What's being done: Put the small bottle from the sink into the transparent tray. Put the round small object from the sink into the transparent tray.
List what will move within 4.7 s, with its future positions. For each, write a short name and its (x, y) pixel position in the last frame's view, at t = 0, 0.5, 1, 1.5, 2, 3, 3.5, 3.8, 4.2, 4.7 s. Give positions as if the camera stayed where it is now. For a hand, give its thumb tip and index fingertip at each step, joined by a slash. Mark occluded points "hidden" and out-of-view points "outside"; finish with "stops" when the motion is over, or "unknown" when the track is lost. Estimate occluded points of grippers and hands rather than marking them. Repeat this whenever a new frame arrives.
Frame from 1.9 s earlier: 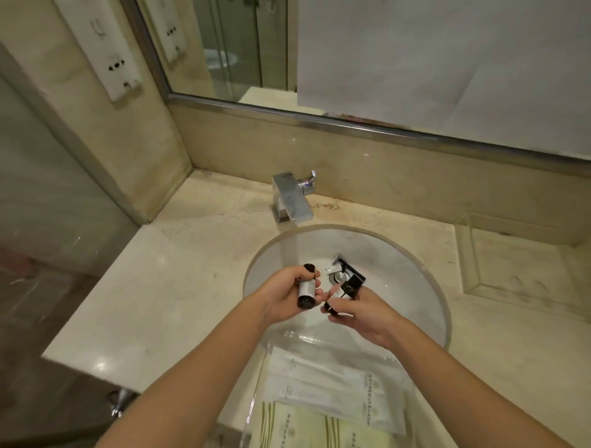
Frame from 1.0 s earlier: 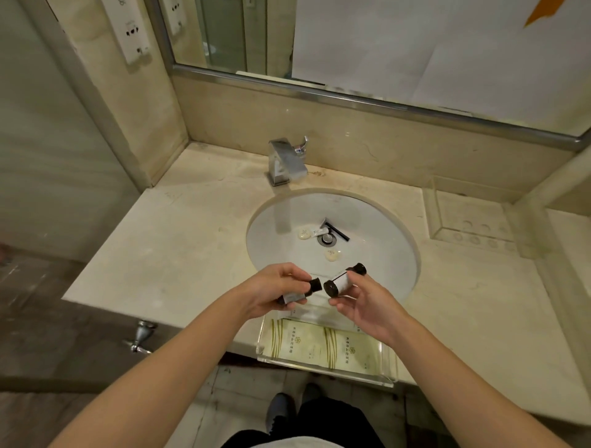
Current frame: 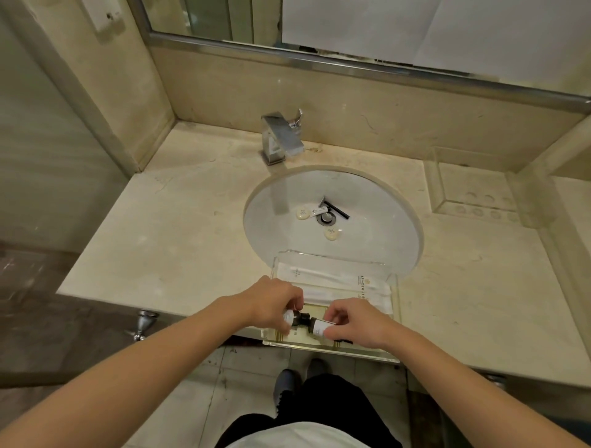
small dark bottle with white label: (290, 317) (293, 325) (290, 335) (285, 334) stops
small dark bottle with white label: (325, 329) (327, 339) stops
small round cream soap: (303, 213) (303, 213) (303, 213) (303, 213) (303, 213) (305, 212) (306, 215) (306, 216) (311, 242) (301, 296)
small round cream soap: (331, 234) (331, 234) (331, 234) (331, 234) (331, 234) (331, 230) (338, 227) (354, 225) (339, 246) (322, 299)
left hand: (292, 330)/(300, 306) (295, 337)/(301, 314) (293, 344)/(294, 324) (308, 309)/(300, 302) (293, 227)/(290, 230) (304, 215)/(297, 209) (307, 219)/(304, 213) (300, 219)/(307, 215) (310, 243)/(315, 240) (297, 299)/(304, 290)
right hand: (323, 334)/(325, 325) (326, 341)/(330, 336) (330, 340)/(327, 330) (331, 312)/(328, 313) (362, 245)/(360, 251) (328, 232)/(336, 228) (340, 226)/(339, 223) (353, 223)/(351, 223) (337, 247)/(335, 239) (321, 297)/(318, 291)

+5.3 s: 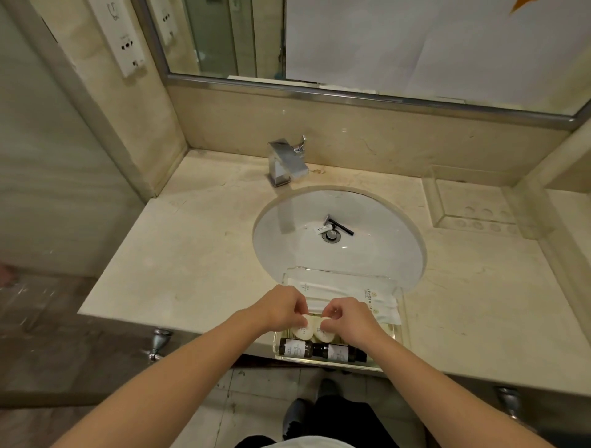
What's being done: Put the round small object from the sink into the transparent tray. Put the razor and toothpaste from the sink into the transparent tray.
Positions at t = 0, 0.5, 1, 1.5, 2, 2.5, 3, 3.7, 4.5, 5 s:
small white toothpaste tube: (324, 228) (324, 228) (324, 228) (324, 228) (324, 228) (326, 228) (317, 226) (333, 217) (359, 259) (355, 317)
dark disposable razor: (341, 226) (341, 226) (341, 226) (341, 226) (341, 226) (338, 225) (353, 222) (371, 221) (391, 278) (392, 324)
left hand: (307, 320)/(306, 314) (308, 320)/(305, 309) (312, 246)/(308, 245) (312, 228)/(310, 229) (316, 226)/(310, 225) (319, 234)/(319, 228) (314, 227)/(307, 231) (330, 218)/(333, 216) (356, 271)/(361, 252) (345, 315)/(352, 309)
right hand: (321, 324)/(321, 317) (325, 321)/(325, 315) (359, 263)/(357, 267) (376, 244)/(373, 248) (359, 239)/(361, 238) (348, 243)/(344, 238) (357, 237)/(351, 237) (371, 214)/(367, 220) (374, 262)/(376, 275) (368, 317)/(382, 326)

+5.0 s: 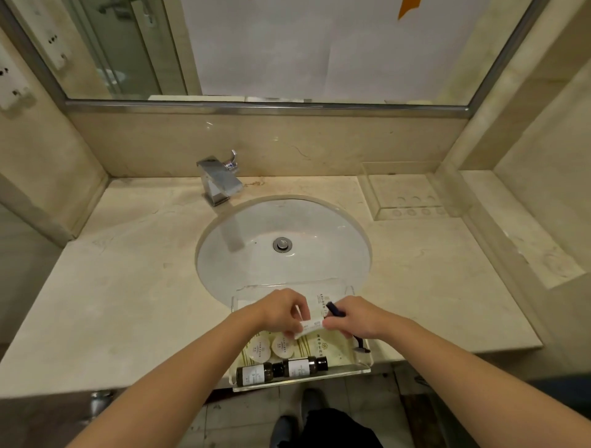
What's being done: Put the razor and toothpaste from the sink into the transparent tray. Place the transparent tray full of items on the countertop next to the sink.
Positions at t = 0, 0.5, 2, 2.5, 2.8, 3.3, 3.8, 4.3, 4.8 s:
small dark bottle with white label: (256, 374) (256, 374) (256, 374) (254, 365) (264, 327) (339, 277) (399, 262) (394, 244) (370, 245)
small dark bottle with white label: (302, 367) (302, 367) (302, 367) (301, 358) (310, 324) (377, 282) (433, 273) (426, 255) (402, 253)
small round cream soap: (260, 348) (260, 348) (260, 348) (258, 340) (269, 304) (340, 261) (401, 250) (397, 234) (373, 234)
small round cream soap: (284, 346) (284, 346) (284, 346) (283, 336) (293, 303) (362, 264) (419, 256) (413, 239) (389, 239)
small white toothpaste tube: (311, 326) (314, 341) (317, 350) (316, 342) (326, 310) (388, 275) (441, 270) (433, 252) (409, 251)
dark disposable razor: (346, 325) (324, 316) (328, 333) (327, 325) (337, 295) (399, 264) (453, 265) (445, 248) (422, 246)
transparent tray with toiletry packets: (297, 334) (297, 334) (300, 332) (298, 323) (305, 295) (361, 266) (412, 266) (403, 250) (381, 250)
clear acrylic holder box: (404, 191) (404, 191) (404, 191) (404, 191) (404, 191) (404, 191) (404, 191) (404, 191) (392, 204)
left hand: (300, 327)/(306, 319) (302, 336)/(304, 321) (236, 294)/(227, 301) (234, 296)/(236, 304) (247, 262)/(248, 271) (321, 222)/(322, 232) (388, 224)/(388, 226) (383, 219)/(378, 223) (359, 218)/(356, 241)
right hand: (322, 324)/(337, 330) (333, 323)/(326, 314) (353, 304)/(356, 317) (360, 301)/(357, 312) (373, 277)/(370, 286) (434, 254)/(426, 266) (484, 257)/(477, 269) (474, 247)/(474, 253) (447, 243)/(439, 251)

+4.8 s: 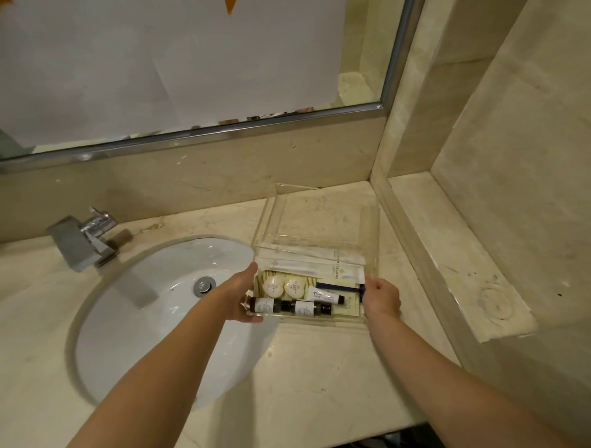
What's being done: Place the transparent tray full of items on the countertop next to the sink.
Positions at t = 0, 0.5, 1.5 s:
small dark bottle with white label: (266, 305) (268, 272) (302, 237)
small dark bottle with white label: (308, 308) (306, 280) (338, 234)
small round cream soap: (273, 286) (276, 255) (303, 223)
small round cream soap: (295, 288) (296, 261) (323, 221)
small white toothpaste tube: (325, 296) (323, 271) (348, 223)
dark disposable razor: (340, 287) (338, 267) (359, 215)
transparent tray with toiletry packets: (309, 284) (311, 258) (330, 218)
clear acrylic holder box: (319, 226) (320, 226) (329, 213)
left hand: (257, 266)/(262, 291) (261, 244)/(256, 256) (292, 217)/(296, 223)
right hand: (370, 280)/(360, 292) (380, 276)/(369, 291) (369, 233)/(372, 236)

